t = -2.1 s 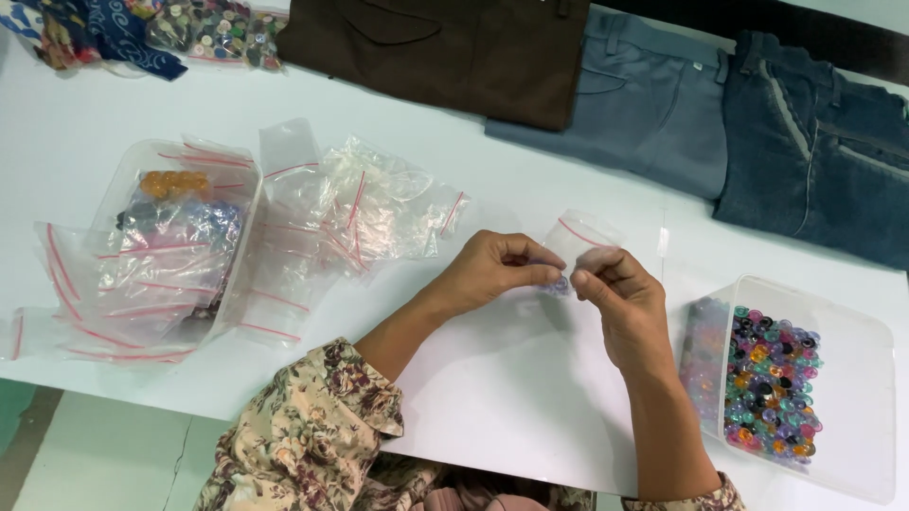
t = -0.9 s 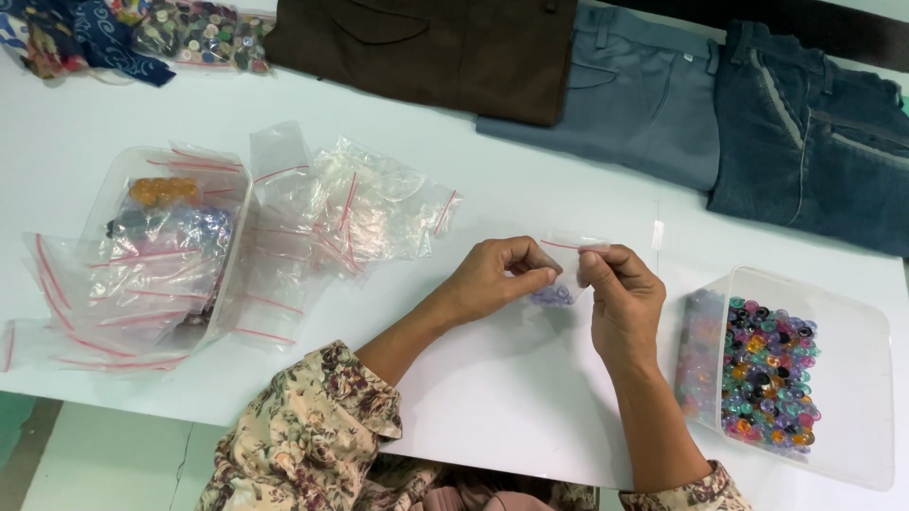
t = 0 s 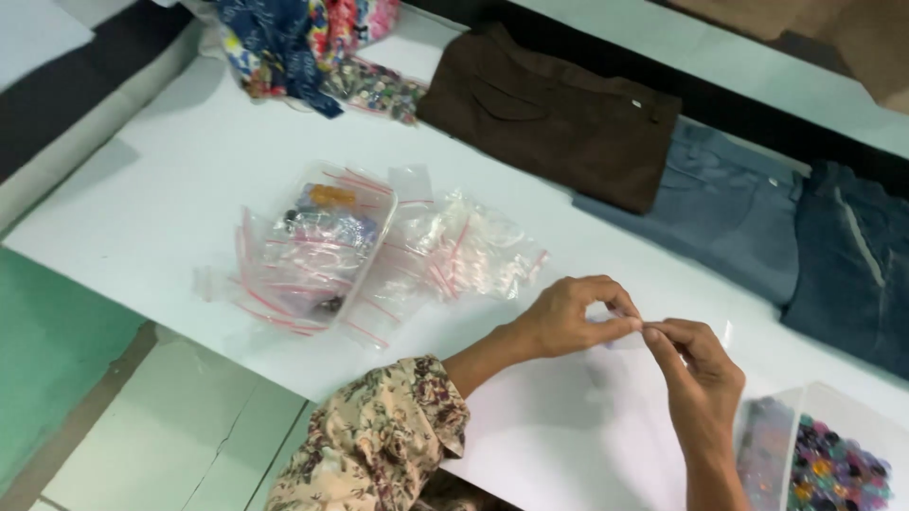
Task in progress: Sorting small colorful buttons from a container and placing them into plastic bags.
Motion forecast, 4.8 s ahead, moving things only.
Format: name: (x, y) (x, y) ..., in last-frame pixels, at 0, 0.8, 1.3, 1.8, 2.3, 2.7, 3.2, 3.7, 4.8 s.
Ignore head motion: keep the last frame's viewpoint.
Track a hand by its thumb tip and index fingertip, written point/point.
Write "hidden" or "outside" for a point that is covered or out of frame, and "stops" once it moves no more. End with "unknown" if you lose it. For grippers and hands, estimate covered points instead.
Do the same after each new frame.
small zip bag of purple buttons: (622, 334) (293, 224) (290, 242) (270, 249) stops
left hand: (637, 328)/(632, 325) (262, 194)/(260, 186) (275, 311)/(267, 306) (458, 351)/(472, 316) (760, 463)/(766, 464) (794, 447)/(790, 447) (809, 439)/(804, 440) (785, 430)/(806, 435) (634, 383)/(636, 375)
right hand: (649, 335)/(649, 334) (298, 194)/(288, 188) (297, 307)/(301, 297) (478, 370)/(470, 337) outside/(885, 498) (836, 498)/(825, 479) (829, 499)/(822, 489) outside/(860, 481) (671, 416)/(667, 400)

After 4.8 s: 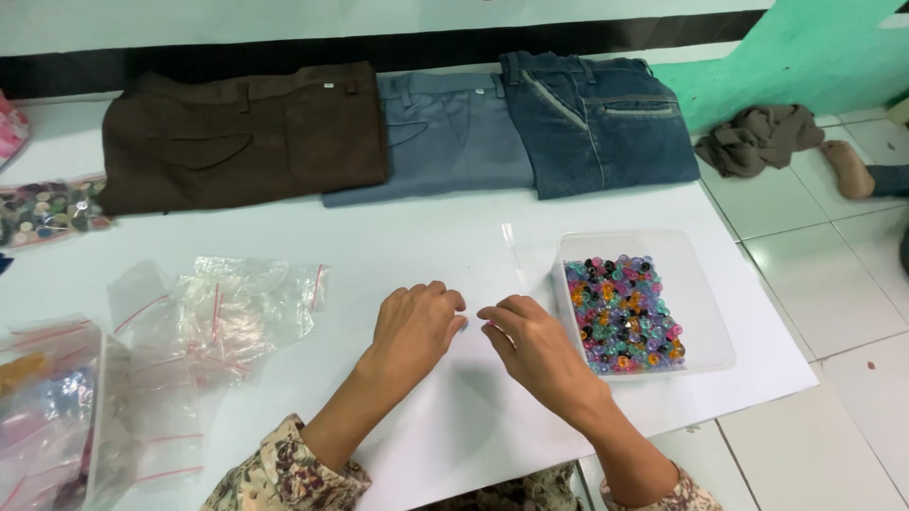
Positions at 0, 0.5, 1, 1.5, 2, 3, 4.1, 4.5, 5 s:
translucent purple button: (463, 324) (436, 330) stops
left hand: (456, 319)/(455, 312) (591, 298)/(594, 300) (594, 289)/(590, 294) (574, 287)/(579, 279) (437, 342)/(439, 343) (586, 311)/(591, 311) (577, 297)/(579, 294) (559, 305)/(573, 304) (477, 350)/(482, 344)
right hand: (489, 328)/(480, 318) (644, 311)/(636, 298) (621, 324)/(618, 317) (615, 308)/(613, 297) (478, 350)/(475, 340) (630, 311)/(626, 300) (613, 315)/(610, 303) (599, 306)/(598, 302) (576, 328)/(573, 315)

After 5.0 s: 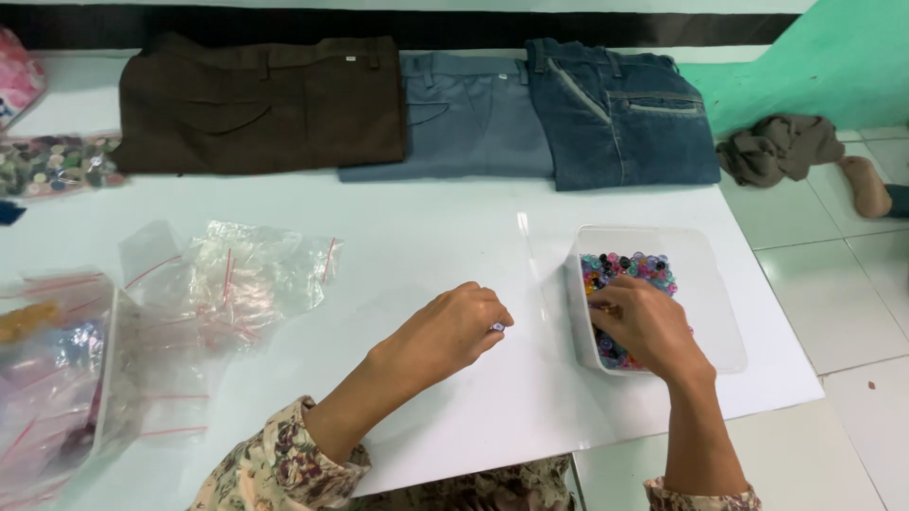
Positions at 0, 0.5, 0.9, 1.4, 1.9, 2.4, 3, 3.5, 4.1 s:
translucent purple button: (497, 328) (479, 341) (467, 350) (453, 360) stops
translucent purple button: hidden hidden hidden hidden hidden hidden (477, 377) (458, 394) hidden
translucent purple button: hidden hidden hidden hidden hidden hidden (526, 393) (478, 391) hidden
left hand: (494, 333)/(499, 327) (453, 374)/(454, 365) (474, 367)/(468, 349) (600, 309)/(598, 312) (599, 301)/(602, 307) (604, 298)/(606, 298) (470, 381)/(473, 370) (456, 402)/(456, 382) (585, 326)/(595, 342)
right hand: (591, 319)/(589, 306) (488, 374)/(488, 357) (492, 381)/(493, 355) (649, 313)/(646, 298) (641, 309)/(629, 305) (640, 293)/(635, 289) (531, 404)/(529, 386) (482, 397)/(485, 377) (675, 344)/(665, 333)

